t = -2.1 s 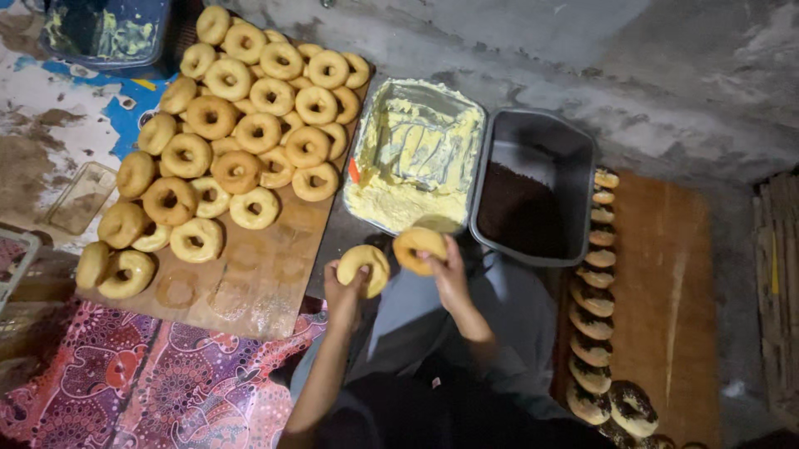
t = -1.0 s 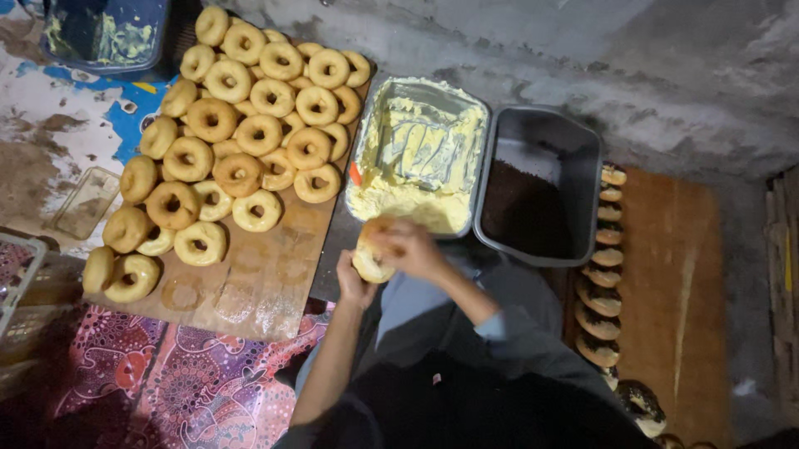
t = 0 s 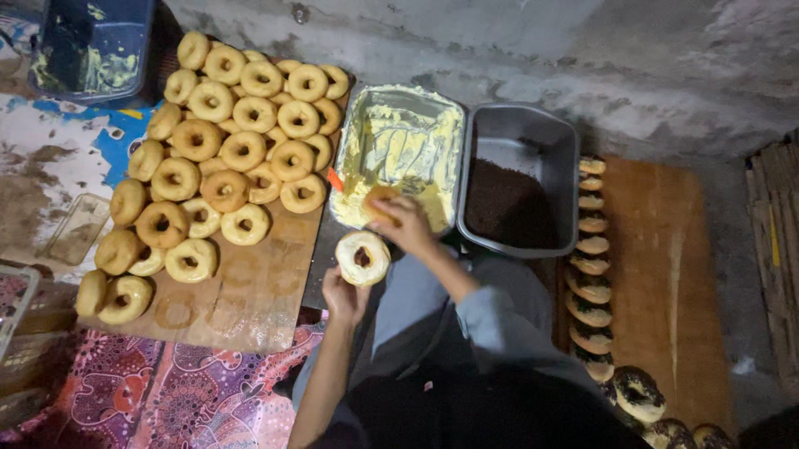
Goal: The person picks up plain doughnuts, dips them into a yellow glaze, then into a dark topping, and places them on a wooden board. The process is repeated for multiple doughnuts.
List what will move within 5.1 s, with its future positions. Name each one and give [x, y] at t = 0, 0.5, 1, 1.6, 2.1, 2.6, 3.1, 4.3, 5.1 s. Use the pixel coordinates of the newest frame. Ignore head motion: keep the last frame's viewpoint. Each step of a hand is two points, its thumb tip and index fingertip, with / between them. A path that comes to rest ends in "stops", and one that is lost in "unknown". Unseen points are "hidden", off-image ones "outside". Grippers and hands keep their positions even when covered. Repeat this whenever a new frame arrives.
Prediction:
ring doughnut: [382, 205] [422, 229] [502, 228] [608, 313] [630, 379] stops
ring doughnut: [362, 258] [383, 260] [440, 282] [421, 271] [426, 270] [472, 301] [494, 223] [643, 350] [642, 356]
left hand: [338, 262]/[355, 244] [361, 253]/[382, 240] [416, 263]/[439, 261] [401, 255]/[425, 252] [409, 255]/[434, 250] [453, 276]/[469, 283] [411, 253]/[432, 251] [343, 271]/[353, 272] [339, 270]/[350, 269]
right hand: [372, 231]/[373, 208] [406, 262]/[406, 232] [500, 225]/[501, 213] [645, 330]/[639, 317] [658, 391]/[663, 394] [508, 285]/[493, 277] [496, 231]/[496, 218] [669, 353]/[674, 348] [630, 377]/[679, 353]

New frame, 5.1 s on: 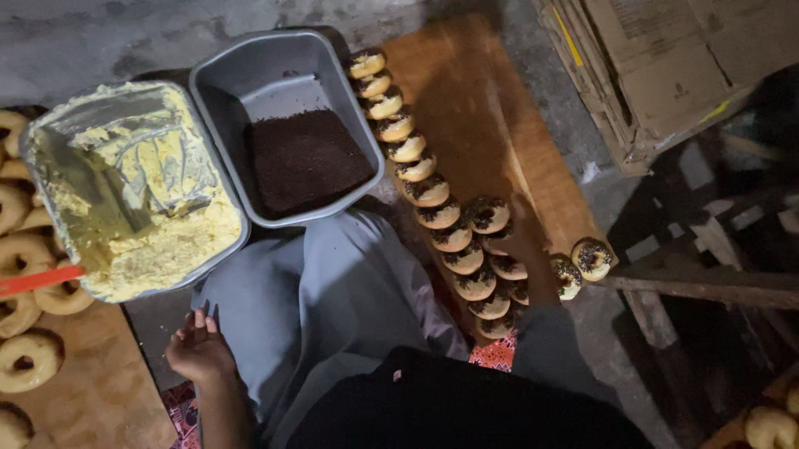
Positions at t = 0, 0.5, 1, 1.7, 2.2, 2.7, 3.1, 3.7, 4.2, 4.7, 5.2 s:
ring doughnut: [488, 215] [465, 218] [465, 218] [465, 218] [465, 218] [465, 218] [465, 218] [465, 218] [465, 218] hidden hidden
ring doughnut: hidden hidden outside outside outside outside [102, 382] [20, 311] [14, 334] outside [47, 415]
ring doughnut: outside outside outside outside outside outside [196, 361] [126, 343] [119, 346] [109, 373] [98, 373]
left hand: [170, 338]/[181, 329] [160, 376]/[172, 369] outside/[142, 448] [133, 441]/[154, 443] outside outside [205, 352]/[185, 338] [124, 345]/[144, 314] [125, 345]/[141, 311] [118, 353]/[132, 320] [145, 352]/[142, 332]
right hand: [487, 239]/[510, 194] [468, 233]/[485, 188] [439, 209]/[454, 181] [387, 206]/[390, 179] [396, 200]/[401, 181] [359, 208]/[361, 189] [213, 319]/[204, 303] [152, 280]/[129, 267] [152, 284]/[124, 273] [158, 356]/[109, 350] [164, 302]/[155, 300]

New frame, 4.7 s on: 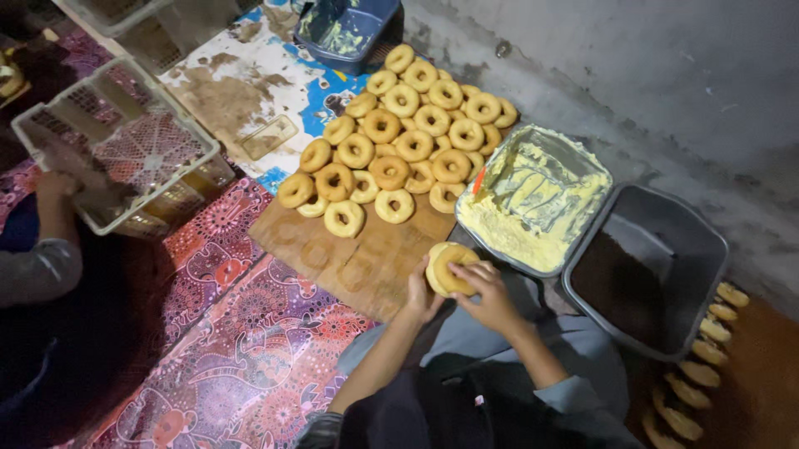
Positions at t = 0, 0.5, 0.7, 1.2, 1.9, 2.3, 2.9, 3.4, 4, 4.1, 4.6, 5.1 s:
ring doughnut: [457, 269] [477, 276] [479, 280] [425, 279] [390, 300] [390, 302] [403, 300] [390, 299] [346, 330] [346, 326] [248, 416] [218, 408]
ring doughnut: [441, 269] [457, 272] [461, 278] [397, 286] [392, 300] [383, 297] [387, 296] [376, 300] [347, 320] [342, 327] [283, 357] [213, 431]
left hand: [427, 257]/[449, 253] [449, 279]/[456, 267] [449, 279]/[456, 270] [385, 269]/[408, 258] [388, 273]/[411, 263] [384, 273]/[404, 260] [398, 282]/[409, 266] [374, 278]/[398, 270] [355, 280]/[381, 265] [350, 283]/[374, 267] [312, 292]/[337, 273] [267, 334]/[286, 310]
right hand: [458, 291]/[457, 262] [494, 275]/[486, 266] [491, 275]/[486, 261] [431, 284]/[434, 258] [414, 293]/[409, 266] [421, 300]/[414, 278] [430, 286]/[429, 258] [418, 291]/[412, 266] [393, 305]/[383, 278] [392, 298]/[383, 270] [347, 328]/[325, 305] [315, 309]/[300, 282]

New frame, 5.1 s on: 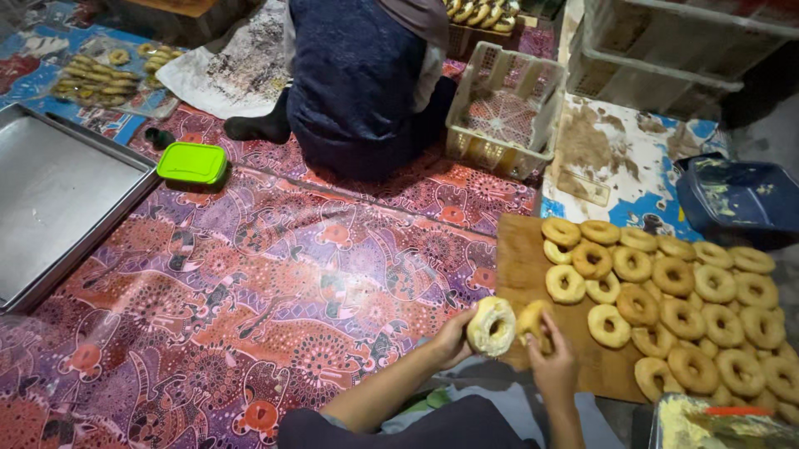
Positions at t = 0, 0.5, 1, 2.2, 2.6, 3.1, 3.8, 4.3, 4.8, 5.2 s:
ring doughnut: [536, 326] [551, 352] [561, 369] [585, 402] [610, 418] [611, 435] outside outside outside outside
ring doughnut: [492, 326] [521, 356] [528, 364] [563, 392] [558, 393] [572, 426] outside outside outside outside
left hand: [476, 305]/[500, 310] [516, 329]/[540, 337] [520, 338]/[547, 349] [554, 380]/[573, 387] [547, 368]/[567, 382] [568, 397]/[592, 423] [628, 444]/outside outside outside outside
right hand: [529, 337]/[545, 312] [544, 363]/[559, 338] [550, 384]/[568, 359] [570, 424]/[589, 406] [588, 436]/[609, 415] outside/[617, 434] outside outside outside outside

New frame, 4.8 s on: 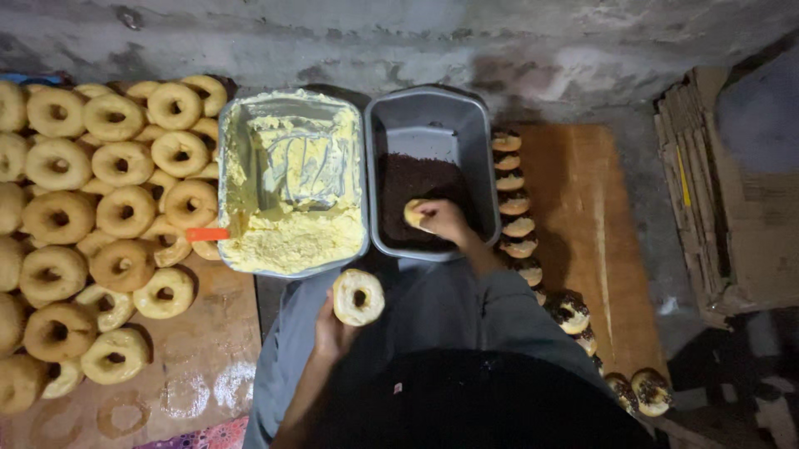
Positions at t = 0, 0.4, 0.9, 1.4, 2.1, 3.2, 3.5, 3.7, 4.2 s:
ring doughnut: [419, 215] [497, 233] [572, 274] [561, 286] stops
ring doughnut: [358, 297] [349, 289] [350, 281] [398, 305] [422, 213] [554, 256] stops
left hand: [329, 289]/[351, 279] [325, 283]/[351, 271] [328, 277]/[355, 262] [384, 286]/[404, 286] [342, 287]/[361, 281] [343, 278]/[364, 272] [345, 276]/[367, 270] [345, 275]/[366, 269] [303, 311]/[326, 300]
right hand: [422, 224]/[415, 210] [525, 237]/[513, 224] [595, 282]/[594, 269] [478, 284]/[449, 279] [425, 218]/[421, 207] [587, 267]/[588, 260] [590, 277]/[596, 269] [580, 275]/[588, 265] [564, 263]/[578, 250]

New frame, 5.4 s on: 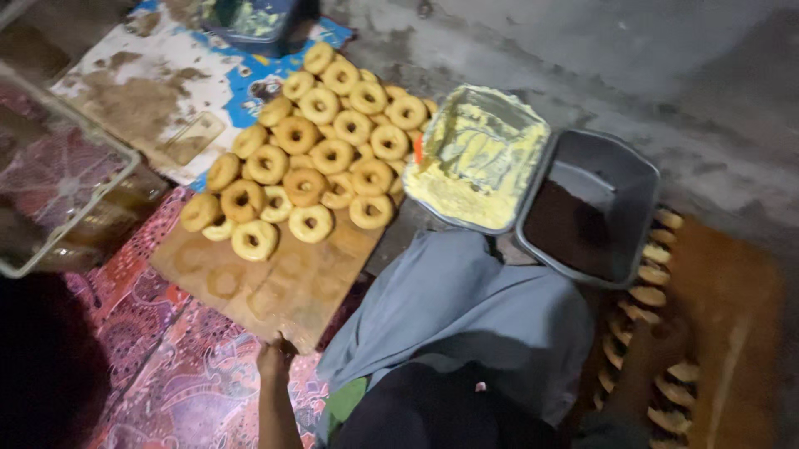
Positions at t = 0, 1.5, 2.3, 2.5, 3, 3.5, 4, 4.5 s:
ring doughnut: [200, 212] [420, 272] [415, 223] [424, 220] [434, 220] [440, 252] [524, 232] [542, 234]
darker brown ring doughnut: [242, 201] [399, 283] [397, 242] [402, 243] [416, 249] [427, 254] [452, 256] [459, 277]
wooden board of plain doughnuts: [297, 206] [285, 223] stops
left hand: [278, 325]/[281, 332] [386, 274]/[375, 257] [370, 230]/[398, 226] [377, 231]/[401, 222] [392, 237]/[415, 231] [410, 242]/[435, 238] [432, 241]/[456, 240] [437, 258]/[460, 260]
right hand: [639, 312]/[676, 310] [450, 274]/[454, 255] [417, 227]/[415, 206] [418, 233]/[420, 210] [420, 234]/[427, 208] [451, 269]/[456, 239] [528, 250]/[535, 221] [553, 237]/[555, 229]

